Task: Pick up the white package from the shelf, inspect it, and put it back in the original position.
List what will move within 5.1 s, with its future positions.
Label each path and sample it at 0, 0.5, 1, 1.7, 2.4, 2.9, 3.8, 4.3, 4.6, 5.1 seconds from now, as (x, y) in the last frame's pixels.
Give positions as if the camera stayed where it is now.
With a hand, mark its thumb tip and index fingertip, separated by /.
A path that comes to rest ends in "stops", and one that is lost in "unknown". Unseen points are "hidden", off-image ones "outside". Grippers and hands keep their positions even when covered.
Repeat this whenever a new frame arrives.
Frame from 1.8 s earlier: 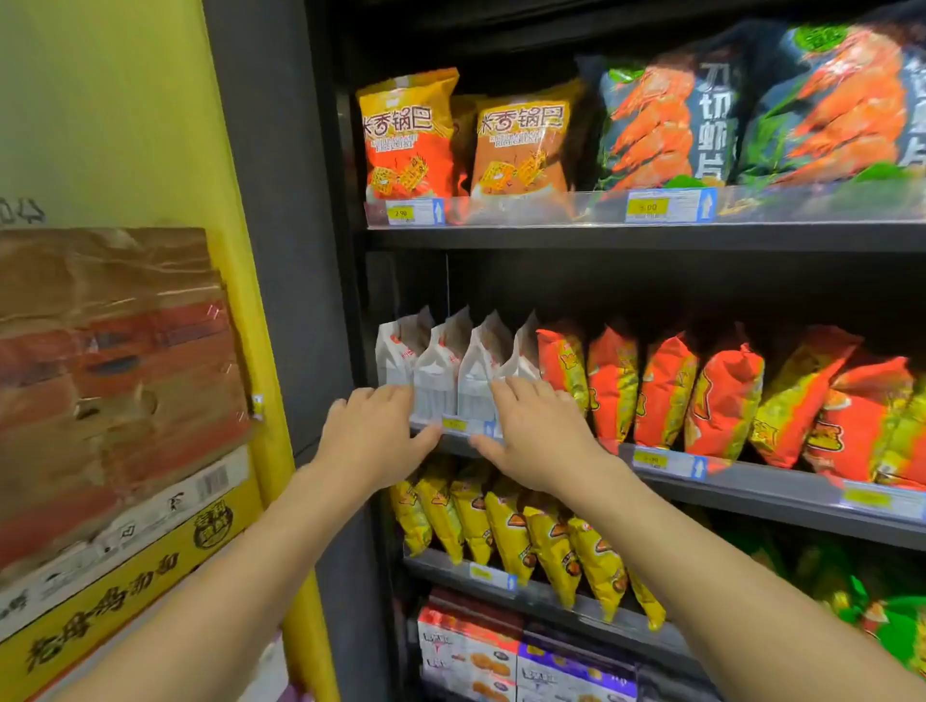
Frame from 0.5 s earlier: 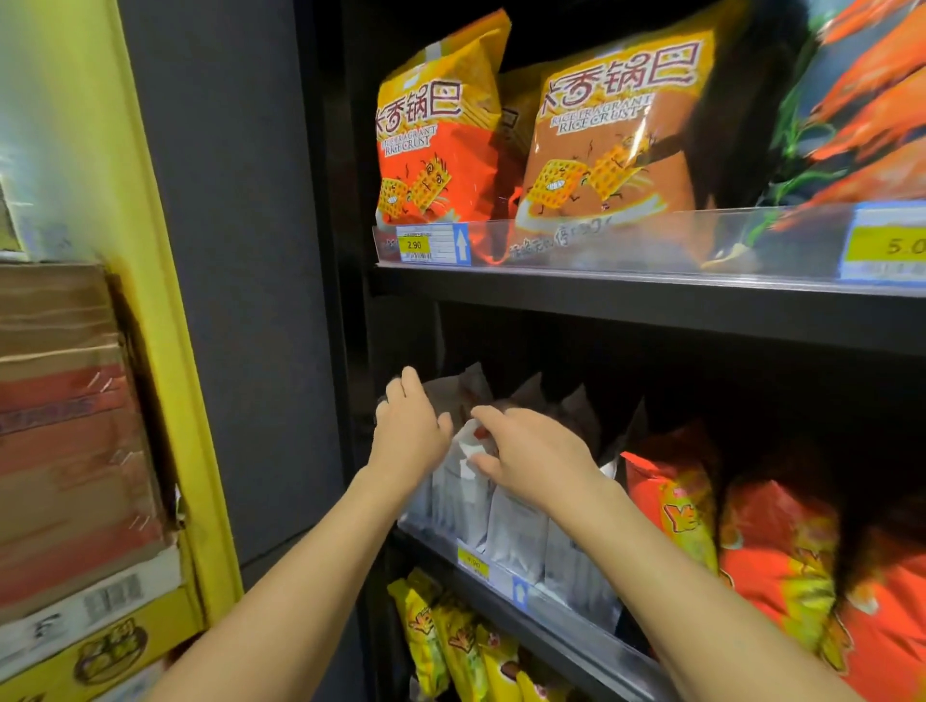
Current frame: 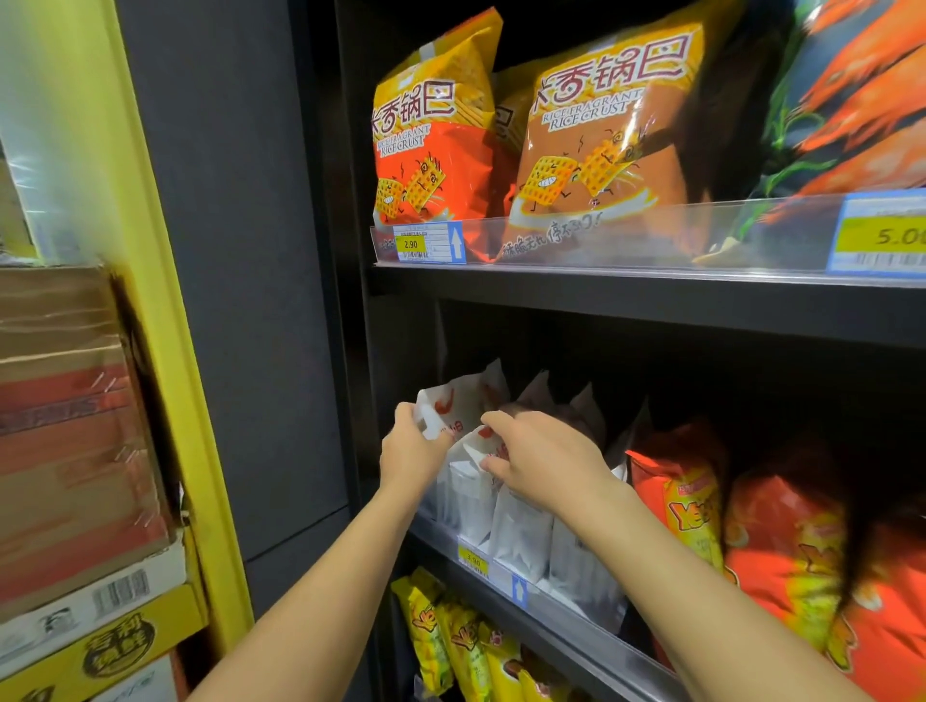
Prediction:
white shrimp cracker package: (453, 427) (466, 404) (442, 413) (279, 470) (300, 538) (274, 538) (324, 572) (327, 550) (304, 552) (237, 559)
left hand: (452, 426)/(425, 410) (450, 395)/(439, 382) (417, 386)/(411, 382) (171, 435)/(161, 436) (44, 488)/(151, 485) (215, 551)/(236, 508) (214, 504)/(274, 515) (216, 513)/(234, 484) (279, 581)/(260, 488) (192, 585)/(259, 519)
right hand: (480, 444)/(478, 401) (487, 450)/(492, 416) (490, 449)/(491, 410) (350, 456)/(402, 381) (390, 572)/(377, 539) (454, 488)/(411, 484) (442, 498)/(430, 492) (428, 522)/(427, 493) (341, 599)/(425, 493) (383, 573)/(371, 514)

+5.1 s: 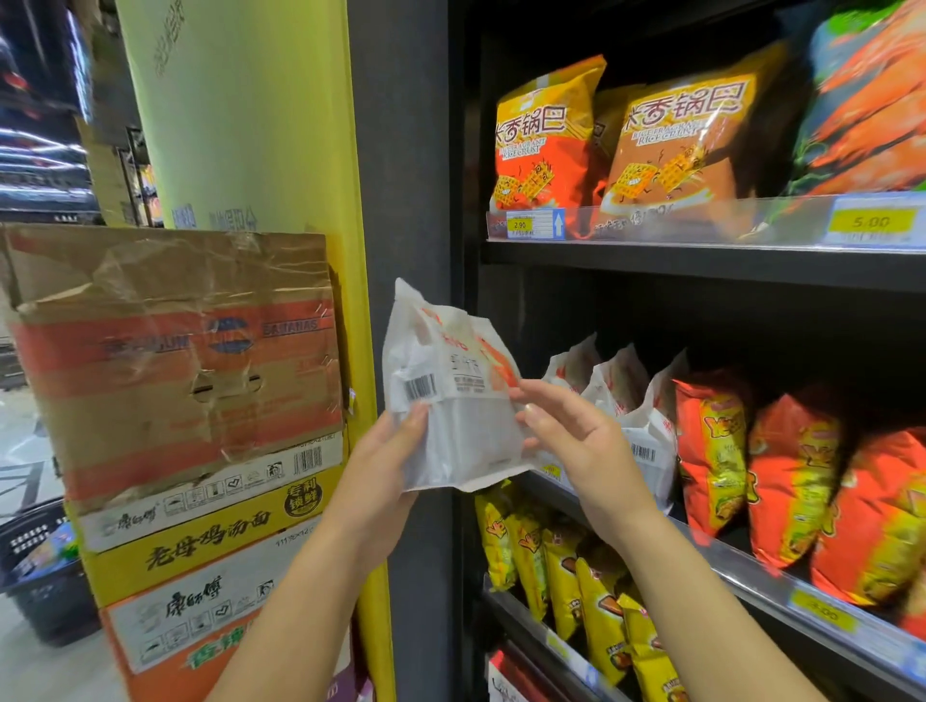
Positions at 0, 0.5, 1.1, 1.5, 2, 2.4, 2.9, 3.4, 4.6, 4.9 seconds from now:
white shrimp cracker package: (454, 391) (467, 388) (448, 395) (422, 389) (420, 368) (476, 350) (507, 332) (526, 344) (538, 357) (523, 344)
left hand: (427, 405)/(444, 387) (369, 392)/(416, 382) (397, 379)/(412, 380) (392, 429)/(380, 385) (409, 417)/(376, 370) (456, 397)/(413, 358) (485, 387)/(441, 342) (519, 394)/(482, 354) (534, 401)/(491, 371) (572, 386)/(546, 351)
right hand: (532, 406)/(515, 385) (535, 390)/(528, 389) (534, 367)/(515, 373) (519, 399)/(508, 386) (539, 380)/(543, 337) (545, 395)/(540, 346) (564, 381)/(565, 365) (568, 381)/(573, 369) (580, 384)/(583, 384) (578, 382)/(578, 355)

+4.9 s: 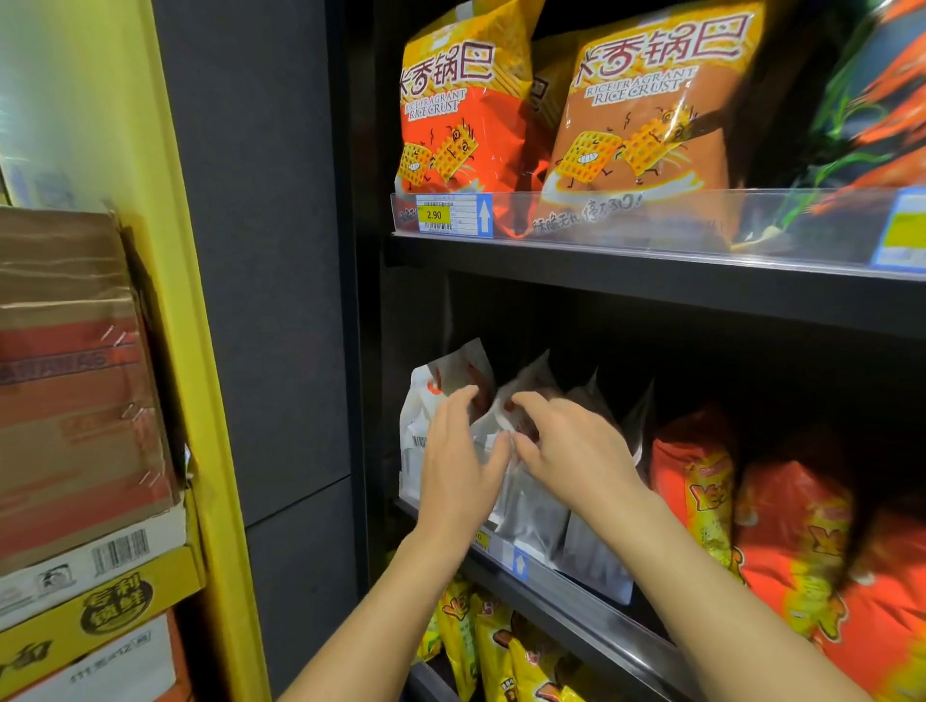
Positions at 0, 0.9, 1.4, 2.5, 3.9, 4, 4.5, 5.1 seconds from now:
white shrimp cracker package: (503, 431) (497, 402) (411, 427) (384, 445) (368, 505) (373, 497) (353, 432) (302, 460)
left hand: (505, 430)/(473, 382) (490, 401)/(462, 373) (360, 415)/(340, 401) (68, 420)/(182, 424) (254, 451)/(300, 468) (261, 447)/(303, 464) (325, 497)/(280, 389) (224, 497)/(267, 454)
right hand: (512, 426)/(513, 388) (528, 434)/(538, 414) (511, 414)/(522, 381) (448, 473)/(410, 463) (447, 454)/(432, 458) (449, 451)/(434, 452) (381, 484)/(425, 407) (425, 460)/(430, 427)

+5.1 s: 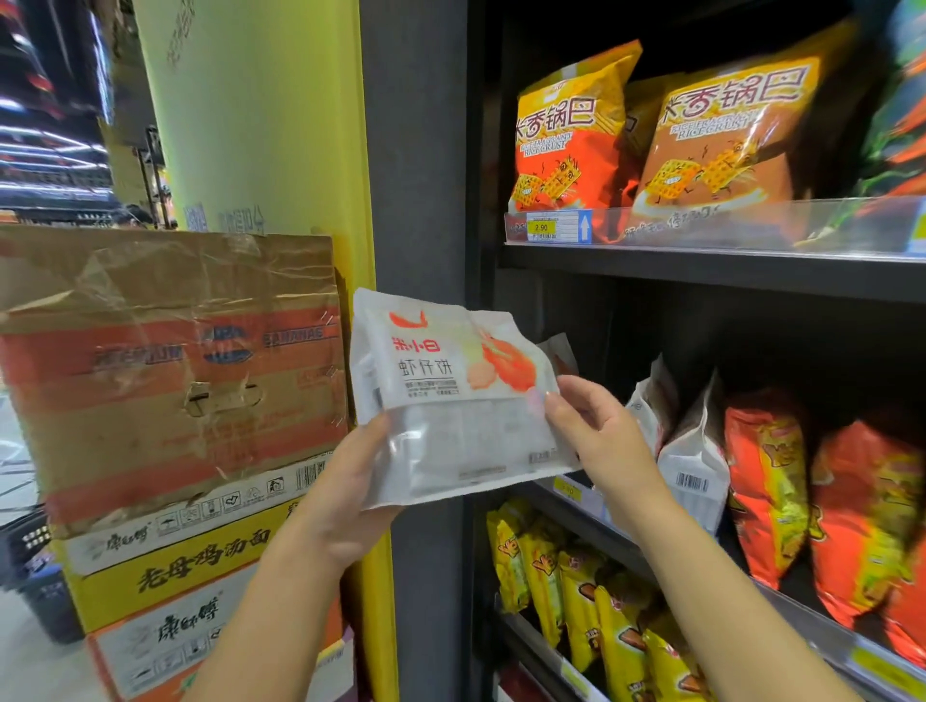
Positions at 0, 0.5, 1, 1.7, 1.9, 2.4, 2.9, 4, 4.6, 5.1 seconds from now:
white shrimp cracker package: (459, 401) (485, 419) (476, 388) (569, 371) (598, 365) (609, 368) (597, 395) (597, 377) stops
white shrimp cracker package: (651, 405) (651, 405) (651, 405) (651, 405) (651, 405) (651, 405) (651, 405) (642, 428) (585, 396) (525, 427)
left hand: (428, 409)/(444, 390) (392, 374)/(442, 390) (450, 417)/(417, 376) (548, 411)/(491, 357) (575, 405)/(523, 358) (596, 404)/(542, 368) (585, 440)/(536, 402) (596, 418)/(599, 403) (502, 387)/(520, 388) (449, 414)/(464, 402)
right hand: (551, 397)/(546, 384) (547, 387)/(529, 400) (562, 381)/(575, 347) (636, 414)/(634, 368) (638, 411)/(634, 363) (640, 408)/(636, 363) (640, 410)/(635, 367) (646, 412)/(651, 368) (644, 415)/(654, 374) (591, 396)/(568, 403)

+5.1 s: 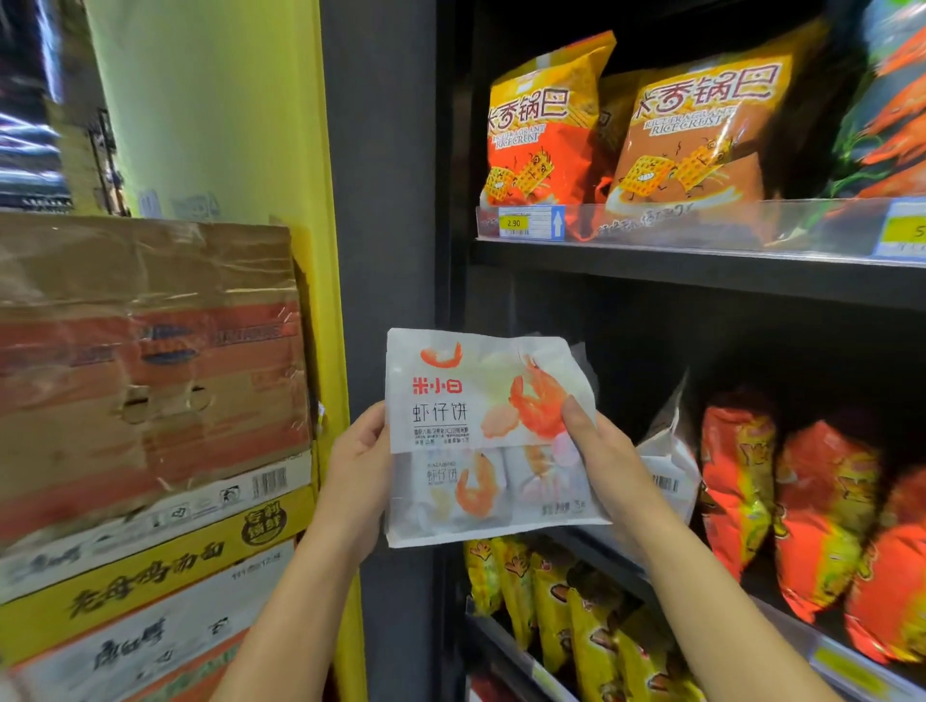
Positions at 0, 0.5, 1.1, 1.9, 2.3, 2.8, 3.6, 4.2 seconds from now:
white shrimp cracker package: (492, 437) (498, 436) (444, 445) (476, 438) (460, 412) (430, 418) (463, 441) (463, 410)
left hand: (416, 417)/(432, 405) (353, 386)/(408, 396) (390, 450)/(416, 448) (393, 410)/(393, 410) (485, 449)/(440, 381) (436, 439)/(422, 394) (395, 418)/(419, 413) (427, 442)/(399, 397)
right hand: (563, 398)/(540, 405) (567, 419)/(531, 427) (599, 381)/(539, 392) (533, 407)/(523, 407) (491, 431)/(516, 377) (526, 409)/(501, 400) (522, 408)/(513, 414) (552, 425)/(558, 381)

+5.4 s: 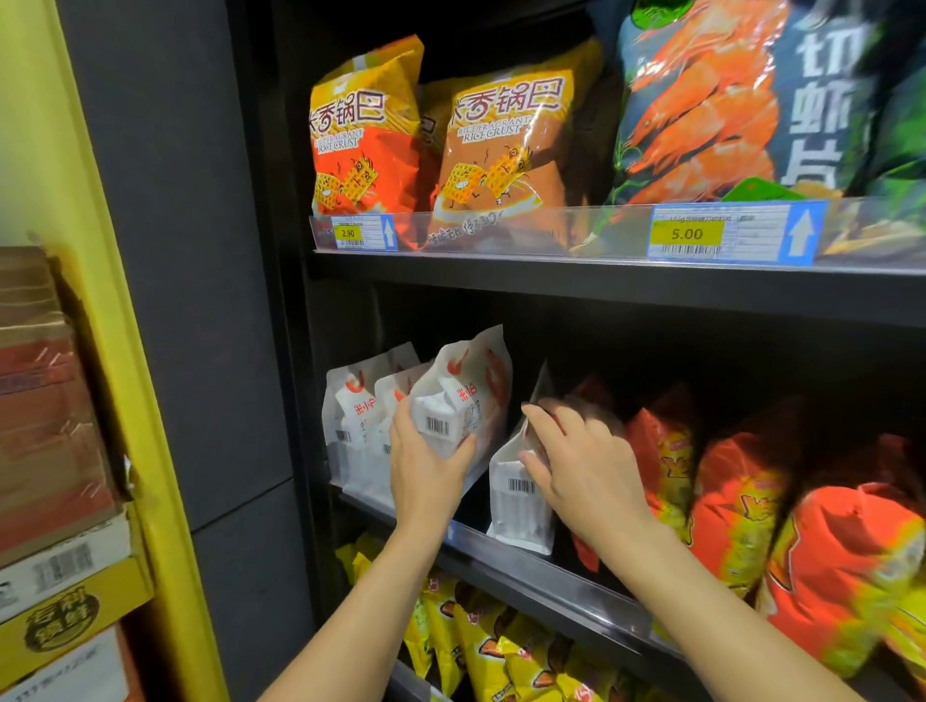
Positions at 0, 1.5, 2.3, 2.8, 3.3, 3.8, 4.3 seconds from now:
white shrimp cracker package: (462, 402) (486, 387) stops
white shrimp cracker package: (521, 485) (539, 455) (407, 467) (95, 600) (97, 664) (247, 623) outside
left hand: (474, 433)/(410, 392) (553, 484)/(504, 431) (346, 489)/(317, 443) (169, 570)/(196, 492) (92, 525)/(187, 483) (272, 553)/(289, 511) (310, 557)/(326, 518)
right hand: (532, 464)/(539, 413) (553, 436)/(546, 387) (497, 440)/(494, 405) (327, 504)/(345, 452) (411, 541)/(402, 503) (488, 488)/(455, 463) (452, 501)/(450, 470)

